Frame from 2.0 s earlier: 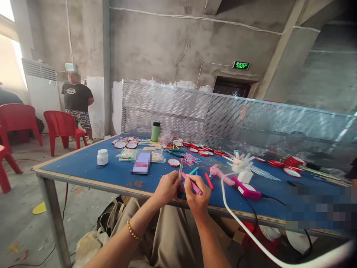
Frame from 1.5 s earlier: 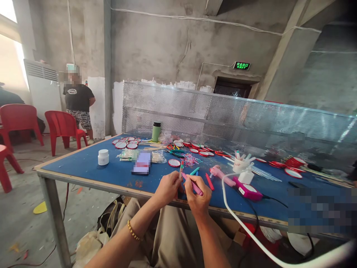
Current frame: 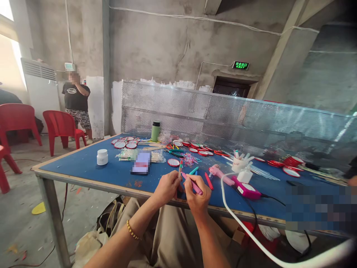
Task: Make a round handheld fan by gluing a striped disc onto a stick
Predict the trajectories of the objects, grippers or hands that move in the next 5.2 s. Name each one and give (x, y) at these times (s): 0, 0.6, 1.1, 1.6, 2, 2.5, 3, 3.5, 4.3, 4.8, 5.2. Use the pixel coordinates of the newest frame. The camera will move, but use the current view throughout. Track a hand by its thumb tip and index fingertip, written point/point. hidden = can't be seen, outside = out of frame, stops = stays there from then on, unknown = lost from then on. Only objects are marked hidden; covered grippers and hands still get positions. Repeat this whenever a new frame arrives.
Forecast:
pink marker pen: (192, 184) (192, 183) (192, 184) (191, 184) (191, 184) (191, 184) (192, 184) (191, 184) (197, 176) (197, 178) (197, 171)
left hand: (182, 176)/(179, 185) (183, 176)/(179, 185) (183, 176)/(178, 185) (183, 175)/(179, 185) (182, 175)/(179, 185) (182, 176)/(178, 185) (182, 176)/(179, 185) (182, 176)/(178, 185) (181, 177)/(181, 181) (181, 177)/(181, 179) (181, 176)/(182, 177)
right hand: (189, 178)/(186, 179) (189, 178)/(186, 177) (188, 178)/(186, 178) (188, 178)/(185, 178) (188, 178)/(185, 178) (187, 178)/(184, 178) (188, 179)/(185, 179) (187, 178)/(184, 179) (192, 171)/(190, 171) (191, 172)/(190, 171) (192, 166)/(190, 163)

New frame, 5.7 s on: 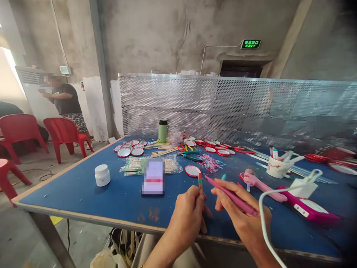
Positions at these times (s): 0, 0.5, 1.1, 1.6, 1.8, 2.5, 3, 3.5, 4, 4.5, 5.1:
pink marker pen: (231, 196) (231, 198) (234, 199) (235, 199) (236, 201) (235, 203) (238, 217) (238, 218) (236, 221) (234, 220) (237, 221)
wooden stick with colored stripes: (201, 188) (205, 192) (203, 190) (203, 190) (202, 190) (205, 192) stops
left hand: (204, 196)/(206, 204) (206, 200)/(210, 209) (204, 198)/(210, 204) (205, 198)/(208, 208) (205, 198)/(208, 207) (208, 200)/(211, 209) (210, 202)/(210, 216) stops
right hand: (221, 190)/(217, 182) (224, 190)/(217, 185) (225, 191)/(221, 184) (226, 191)/(221, 185) (225, 192)/(221, 187) (226, 195)/(220, 188) (227, 206)/(220, 202) (229, 208)/(222, 206) (227, 210)/(221, 212) (225, 210)/(219, 212) (226, 209)/(222, 212)

